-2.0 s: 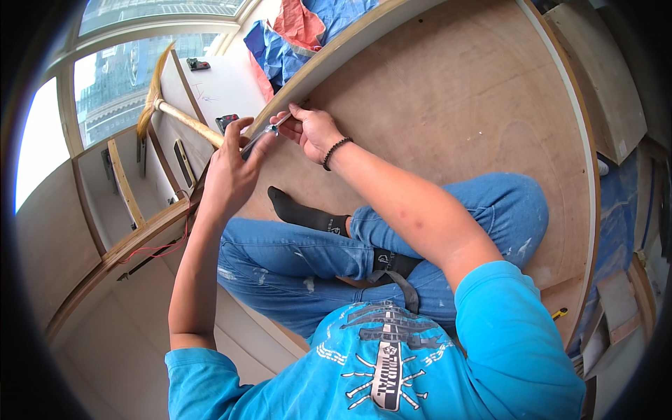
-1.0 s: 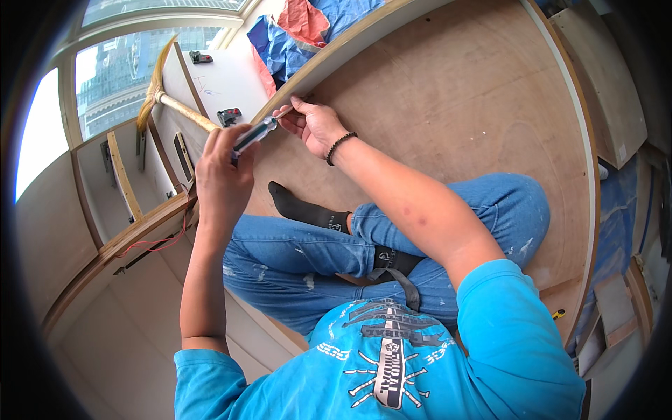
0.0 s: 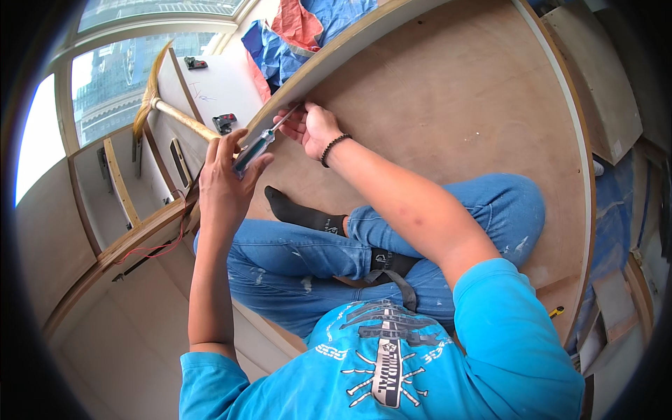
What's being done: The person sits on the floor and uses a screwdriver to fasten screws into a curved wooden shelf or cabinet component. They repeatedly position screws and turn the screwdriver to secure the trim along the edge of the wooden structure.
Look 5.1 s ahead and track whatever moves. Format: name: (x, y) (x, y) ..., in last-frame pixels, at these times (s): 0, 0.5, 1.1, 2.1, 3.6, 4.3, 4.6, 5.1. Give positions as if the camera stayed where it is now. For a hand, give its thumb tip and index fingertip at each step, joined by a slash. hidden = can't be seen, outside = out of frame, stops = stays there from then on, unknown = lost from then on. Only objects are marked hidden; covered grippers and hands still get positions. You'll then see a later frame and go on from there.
screwdriver with clear blue handle: (256, 149) (265, 140) (264, 188) (509, 93) (488, 48) (491, 53) (490, 37) (453, 8)
removable metal screwdriver shaft: (286, 117) (280, 120) (280, 165) (472, 66) (451, 30) (454, 33) (455, 26) (432, 15)
left hand: (252, 147)/(243, 134) (274, 151)/(254, 138) (269, 196)/(261, 187) (337, 189)/(337, 149) (339, 185)/(337, 151) (341, 186)/(339, 152) (343, 188)/(342, 152) (347, 195)/(345, 159)
right hand: (303, 100)/(286, 106) (308, 97)/(294, 104) (321, 102)/(329, 105) (503, 100)/(507, 82) (486, 53)/(484, 32) (489, 58)/(485, 36) (490, 35)/(490, 31) (451, 9)/(476, 12)

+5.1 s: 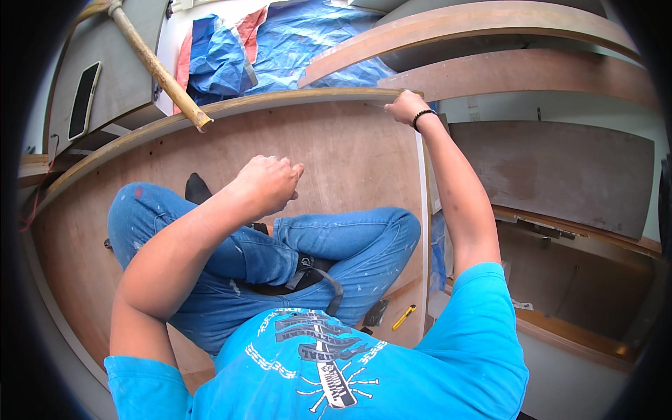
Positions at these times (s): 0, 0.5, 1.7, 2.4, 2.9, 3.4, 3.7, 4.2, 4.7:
left hand: (292, 198)/(294, 170) (292, 194)/(294, 168) (292, 192)/(295, 164) (292, 190)/(295, 162) (294, 181)/(293, 157) (301, 190)/(298, 166) stops
right hand: (389, 107)/(399, 114) (388, 102)/(395, 110) (385, 109)/(390, 113) (393, 102)/(395, 109) (387, 95)/(390, 104) (392, 108)/(400, 114) (391, 102)/(404, 112) (385, 107)/(398, 108) (393, 99)/(397, 97)

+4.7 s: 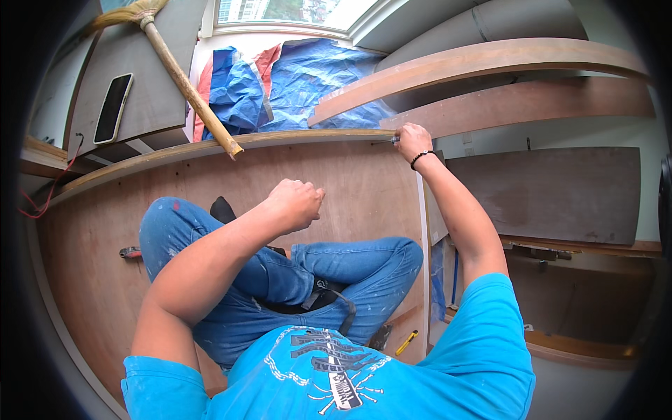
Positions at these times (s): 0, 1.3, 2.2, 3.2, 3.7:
right hand: (397, 140)/(400, 138) (399, 138)/(401, 133) (401, 144)/(409, 145) (407, 144)/(411, 142) (410, 144)/(414, 143)

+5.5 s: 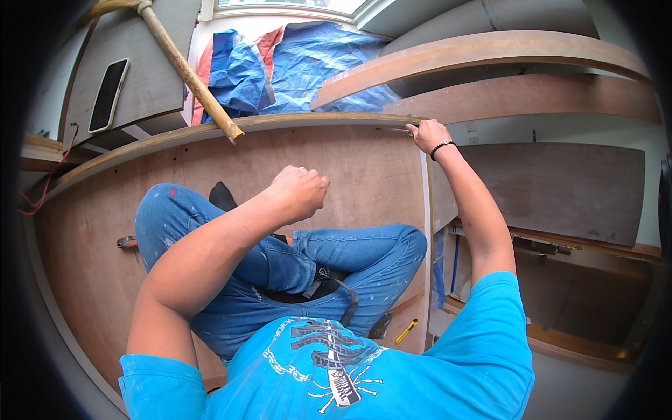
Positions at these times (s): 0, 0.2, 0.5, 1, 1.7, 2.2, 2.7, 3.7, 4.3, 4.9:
screwdriver with clear blue handle: (411, 131) (410, 127) (411, 130) (405, 155) (391, 201) (391, 201) (391, 201) (391, 201) (391, 201) (354, 180)
removable metal screwdriver shaft: (393, 129) (390, 127) (392, 128) (377, 157) (366, 209) (366, 209) (366, 209) (366, 209) (366, 209) (393, 160)
small dark screw: hidden hidden hidden hidden hidden hidden hidden (388, 130) (315, 183) (315, 183)
right hand: (415, 131)/(420, 127) (409, 125)/(416, 120) (419, 129)/(418, 128) (403, 163)/(404, 153) (380, 130)/(385, 131) (381, 132)/(383, 130) (383, 130)/(386, 129) (387, 132)/(386, 128) (351, 187)/(348, 176) (381, 168)/(374, 165)

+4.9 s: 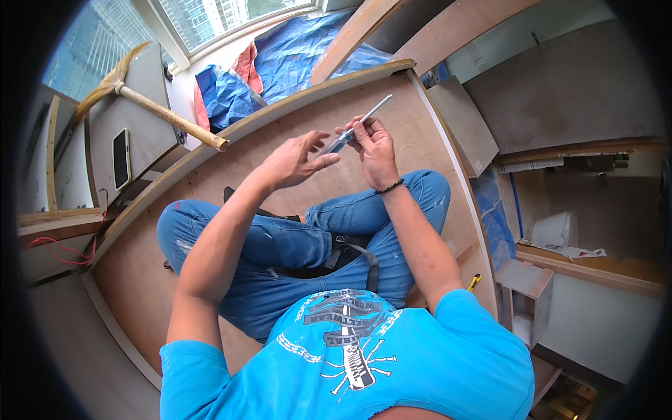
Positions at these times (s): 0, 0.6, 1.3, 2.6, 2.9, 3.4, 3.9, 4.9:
screwdriver with clear blue handle: (340, 142) (301, 211) (311, 222) (319, 236) (326, 226) (257, 136) (264, 123) (255, 113)
removable metal screwdriver shaft: (374, 109) (366, 175) (353, 200) (340, 220) (342, 212) (262, 129) (263, 126) (251, 122)
left hand: (333, 154)/(322, 141) (306, 220)/(305, 204) (322, 235)/(319, 210) (327, 242)/(328, 230) (340, 228)/(337, 219) (257, 141)/(254, 131) (255, 129)/(257, 122) (258, 115)/(247, 123)
right hand: (362, 121)/(356, 121) (398, 180)/(391, 171) (397, 200)/(389, 190) (390, 214)/(383, 204) (379, 206)/(371, 193) (343, 112)/(345, 106) (325, 123)/(326, 121) (259, 121)/(253, 121)

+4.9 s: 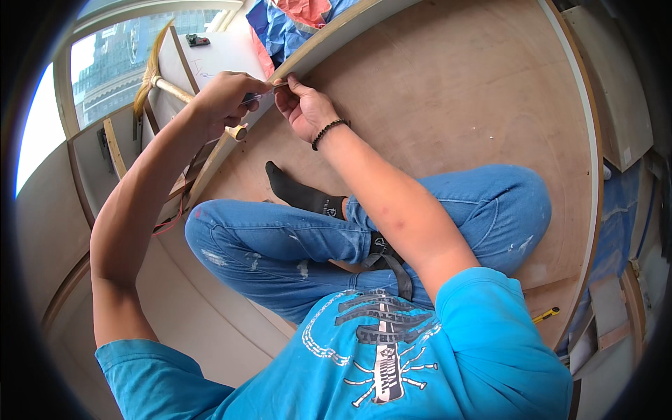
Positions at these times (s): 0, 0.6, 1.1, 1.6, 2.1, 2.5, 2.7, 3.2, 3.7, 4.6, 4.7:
left hand: (268, 88)/(262, 98) (265, 91)/(263, 111) (261, 86)/(260, 100) (265, 72)/(256, 92) (265, 89)/(255, 104) (263, 94)/(257, 111) (268, 92)/(255, 92) (261, 86)/(251, 95) (261, 105)/(247, 92) (274, 96)/(252, 94) (269, 95)/(253, 92)

